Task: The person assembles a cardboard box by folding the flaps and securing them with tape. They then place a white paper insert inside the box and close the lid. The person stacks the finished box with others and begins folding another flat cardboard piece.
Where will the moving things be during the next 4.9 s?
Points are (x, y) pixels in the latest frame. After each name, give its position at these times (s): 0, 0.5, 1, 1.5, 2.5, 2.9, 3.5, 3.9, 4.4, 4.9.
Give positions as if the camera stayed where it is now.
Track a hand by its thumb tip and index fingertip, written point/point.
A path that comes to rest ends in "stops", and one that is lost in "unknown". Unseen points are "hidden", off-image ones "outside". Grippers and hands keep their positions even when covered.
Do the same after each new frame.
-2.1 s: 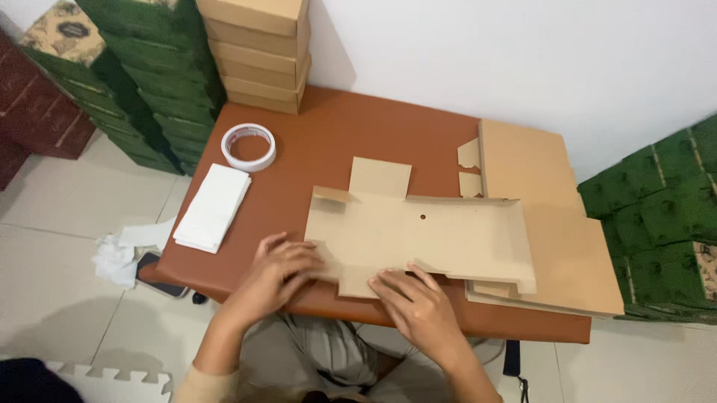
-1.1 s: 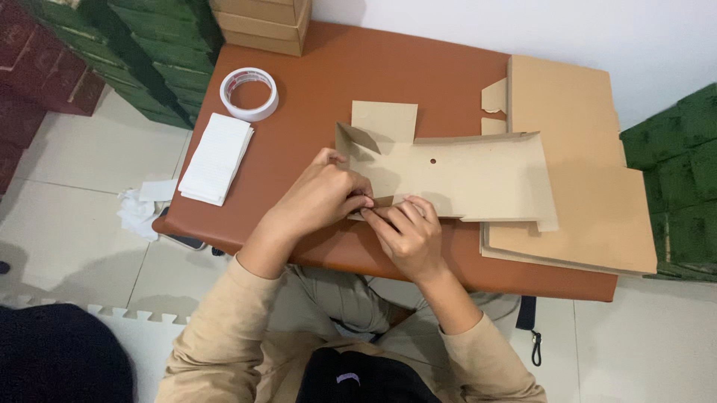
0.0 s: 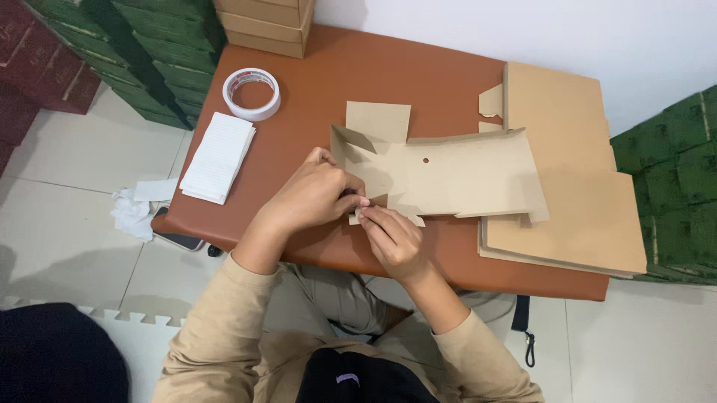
brown cardboard box blank with round hole: (429, 177) (418, 169) (417, 168) (417, 168) (417, 167) (416, 169) (415, 168) (415, 166) (416, 165) (424, 177)
left hand: (363, 204)/(355, 207) (355, 204)/(358, 203) (354, 207)/(356, 209) (355, 206)/(358, 209) (352, 204)/(359, 209) (352, 205)/(359, 208) stops
right hand: (363, 218)/(360, 220) (361, 216)/(361, 220) (358, 216)/(360, 222) (356, 215)/(358, 219) (357, 215)/(359, 222) (357, 217)/(358, 222) (360, 213)/(360, 216) (358, 217)/(355, 201) (358, 226)/(355, 213) (357, 225)/(351, 216)

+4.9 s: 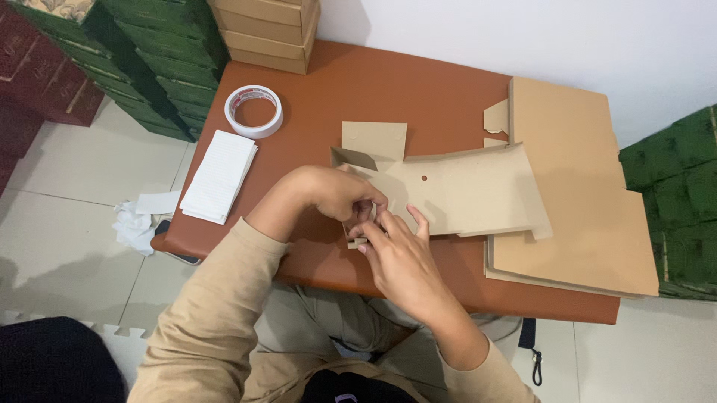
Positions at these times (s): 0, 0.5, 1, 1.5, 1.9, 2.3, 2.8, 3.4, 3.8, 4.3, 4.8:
brown cardboard box blank with round hole: (428, 196) (431, 192) (382, 170) (385, 144) (387, 146) (383, 158) (374, 172) stops
left hand: (355, 228)/(371, 225) (356, 227)/(364, 215) (278, 225)/(315, 205) (368, 233)/(380, 209) (392, 222)/(387, 222) (429, 229)/(420, 229) (434, 234)/(432, 227) (441, 241)/(432, 244) (436, 240)/(424, 245) (439, 239)/(433, 242) (434, 239)/(425, 248)
right hand: (360, 247)/(354, 237) (362, 252)/(362, 252) (423, 244)/(414, 247) (418, 223)/(437, 197) (433, 218)/(436, 209) (454, 218)/(453, 219) (460, 226)/(452, 231) (452, 228)/(451, 235) (449, 231)/(448, 236) (449, 236)/(445, 237) (449, 235)/(440, 234)

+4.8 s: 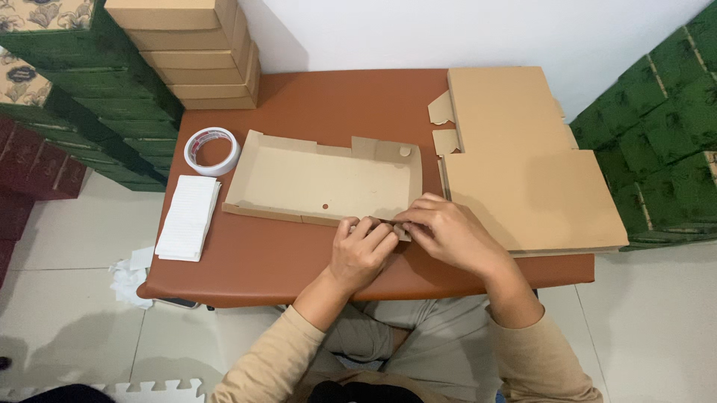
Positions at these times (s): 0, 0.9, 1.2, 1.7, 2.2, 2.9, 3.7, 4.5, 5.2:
brown cardboard box blank with round hole: (328, 182) (330, 179) (330, 178) (321, 183) (343, 204) (354, 204) (372, 201) (378, 187) (367, 193)
left hand: (394, 233)/(389, 243) (394, 228)/(388, 235) (398, 233)/(396, 224) (399, 225)/(393, 234) (328, 260)/(324, 241) (347, 240)/(344, 235) (370, 245)/(375, 225) (349, 219)/(368, 207) (353, 225)/(355, 203)
right hand: (407, 227)/(399, 227) (404, 224)/(401, 226) (408, 222)/(399, 224) (404, 236)/(404, 222) (424, 244)/(427, 235) (391, 249)/(385, 245) (386, 252)/(383, 254) (381, 245)/(375, 243) (372, 241)/(362, 236)

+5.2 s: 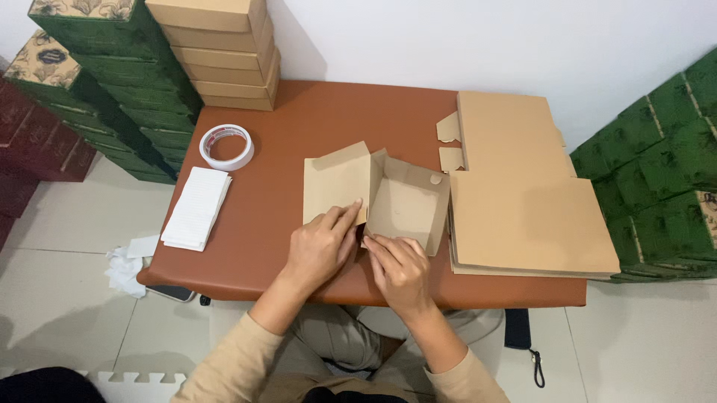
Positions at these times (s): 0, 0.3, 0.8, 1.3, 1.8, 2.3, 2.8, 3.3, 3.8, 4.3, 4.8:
brown cardboard box blank with round hole: (372, 199) (366, 198) (365, 202) (364, 205) (360, 205) stops
left hand: (355, 229)/(359, 208) (362, 238)/(365, 233) (382, 234)/(375, 236) (374, 240)/(369, 242) (383, 233)/(380, 234) (383, 234)/(376, 238) (383, 233)/(378, 235) (381, 233)/(377, 234) (381, 237)/(380, 238) (387, 237)/(381, 238) (384, 238)/(375, 241)
right hand: (372, 246)/(364, 240) (378, 250)/(369, 249) (386, 257)/(383, 259) (385, 255)/(386, 262) (385, 251)/(385, 255) (384, 250)/(386, 256) (383, 252)/(385, 256) (383, 249)/(385, 252) (381, 251)/(386, 255) (382, 255)/(385, 258) (379, 258)/(384, 262)

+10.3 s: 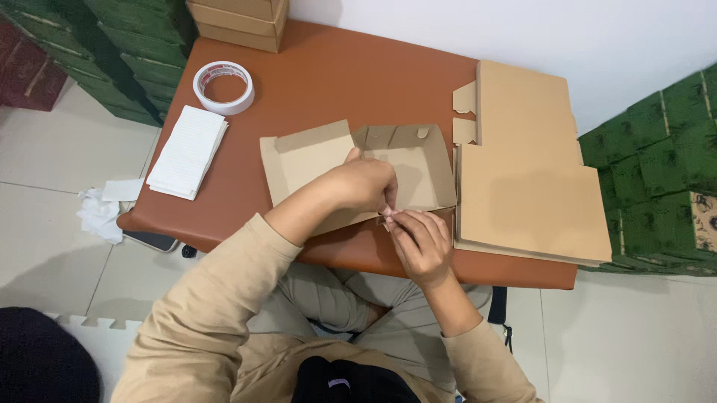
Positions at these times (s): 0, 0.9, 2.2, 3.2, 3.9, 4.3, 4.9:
left hand: (386, 212)/(390, 212) (391, 214)/(381, 207) (387, 210)/(382, 211) (385, 212)/(370, 212) (378, 213)/(379, 217) (373, 216)/(380, 221) (378, 215)/(395, 210)
right hand: (388, 222)/(390, 228) (389, 221)/(391, 228) (387, 223)/(391, 233) (394, 221)/(392, 214) (387, 228)/(389, 234) (384, 227)/(386, 237) (382, 228)/(382, 228)

